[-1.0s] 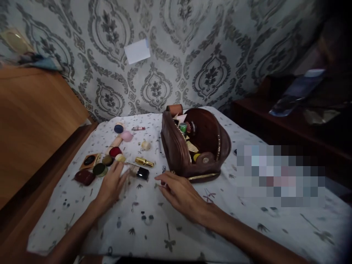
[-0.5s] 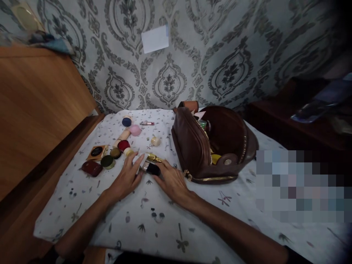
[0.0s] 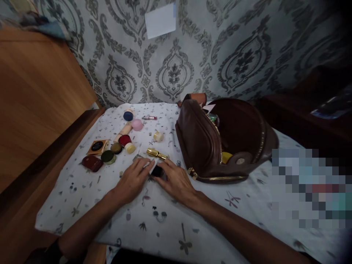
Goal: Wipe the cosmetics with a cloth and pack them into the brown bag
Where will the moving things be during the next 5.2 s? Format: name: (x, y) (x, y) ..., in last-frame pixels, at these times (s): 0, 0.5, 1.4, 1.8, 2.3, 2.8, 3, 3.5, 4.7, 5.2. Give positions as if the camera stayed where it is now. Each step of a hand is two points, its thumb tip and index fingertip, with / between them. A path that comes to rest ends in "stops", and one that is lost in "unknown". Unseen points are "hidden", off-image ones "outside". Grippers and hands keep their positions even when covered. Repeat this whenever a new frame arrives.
white cloth: (152, 168) (132, 157) (139, 157) (135, 158) (148, 162) (146, 162) (151, 164) (140, 162) (135, 172) (140, 174)
foundation bottle with black cap: (153, 169) (147, 165) (150, 163) (148, 164) (154, 166) (152, 166) (155, 166) (149, 168) (149, 172) (151, 175)
left hand: (144, 172)/(157, 160) (131, 161)/(139, 152) (130, 163)/(143, 150) (129, 162)/(138, 151) (139, 170)/(153, 157) (139, 169)/(149, 157) (143, 171)/(154, 158) (139, 171)/(147, 157) (144, 177)/(146, 172) (149, 179)/(149, 174)
right hand: (155, 176)/(156, 170) (157, 175)/(154, 165) (156, 175)/(154, 162) (159, 170)/(157, 159) (161, 177)/(157, 164) (159, 173)/(156, 161) (158, 172)/(156, 163) (158, 166)/(155, 168) (163, 163)/(157, 165) (163, 164)/(165, 173)

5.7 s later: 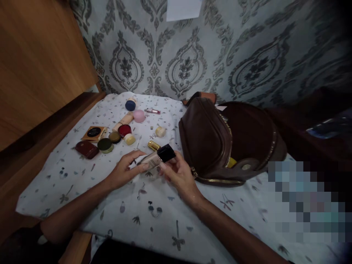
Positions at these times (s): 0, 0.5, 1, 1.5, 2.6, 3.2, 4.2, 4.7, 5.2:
white cloth: (140, 159) (134, 163) (154, 167) (146, 166) (155, 168) (149, 164) (129, 166) (126, 173) hidden
foundation bottle with black cap: (157, 158) (161, 165) (164, 166) (160, 163) (156, 164) (153, 172) (148, 170) (145, 176) (148, 173)
left hand: (150, 164)/(150, 160) (137, 155)/(141, 146) (151, 175)/(157, 156) (144, 163)/(154, 153) (147, 173)/(163, 162) (143, 166)/(156, 160) (138, 146)/(139, 161) (132, 166)/(134, 156) unknown
right hand: (161, 162)/(160, 153) (162, 162)/(157, 165) (164, 164)/(156, 162) (160, 166)/(155, 152) (155, 174)/(155, 157) (154, 182)/(153, 162) (152, 178)/(151, 167) (150, 188)/(149, 171) (147, 189)/(152, 172)

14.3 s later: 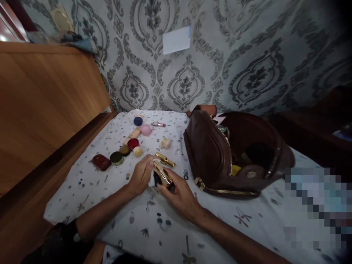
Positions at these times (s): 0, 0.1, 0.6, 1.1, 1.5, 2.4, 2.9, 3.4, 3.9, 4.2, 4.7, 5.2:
white cloth: (151, 180) (151, 181) (148, 169) (146, 159) (153, 169) (149, 169) (148, 166) (147, 166) (153, 171) (154, 174) (148, 168) (151, 170)
square gold and black compact: (163, 177) (164, 177) (163, 171) (163, 171) (164, 175) (161, 172) (165, 165) (162, 173) (166, 168) (168, 166) (161, 172) (165, 172)
left hand: (153, 159)/(160, 164) (155, 163)/(158, 168) (158, 193)/(159, 170) (142, 164)/(149, 155) (152, 170)/(160, 159) (151, 162)/(156, 159) (152, 160)/(156, 162) (152, 161)/(156, 159) (155, 166)/(160, 166) (158, 173)/(161, 169) (152, 164)/(155, 160) (155, 167)/(160, 158)
right hand: (159, 184)/(155, 169) (159, 182)/(156, 167) (164, 170)/(163, 163) (161, 177)/(164, 166) (159, 182)/(157, 169) (160, 180)/(159, 164) (164, 171)/(167, 163) (163, 174)/(163, 173) (165, 170)/(165, 163) (168, 168)/(168, 160) (162, 175)/(165, 161) (163, 174)/(166, 162)

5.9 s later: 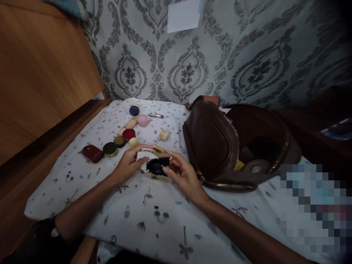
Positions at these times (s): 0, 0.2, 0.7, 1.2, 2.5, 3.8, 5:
white cloth: (144, 160) (145, 159) (150, 158) (151, 157) (157, 168) (143, 164) (160, 166)
square gold and black compact: (158, 166) (160, 166) (160, 159) (156, 165) (161, 157) (157, 161) (162, 156)
left hand: (151, 155)/(154, 148) (152, 157)/(156, 149) (144, 162)/(152, 147) (141, 161)/(154, 148) (146, 169)/(169, 164) (133, 169)/(150, 154) (161, 183)/(165, 159)

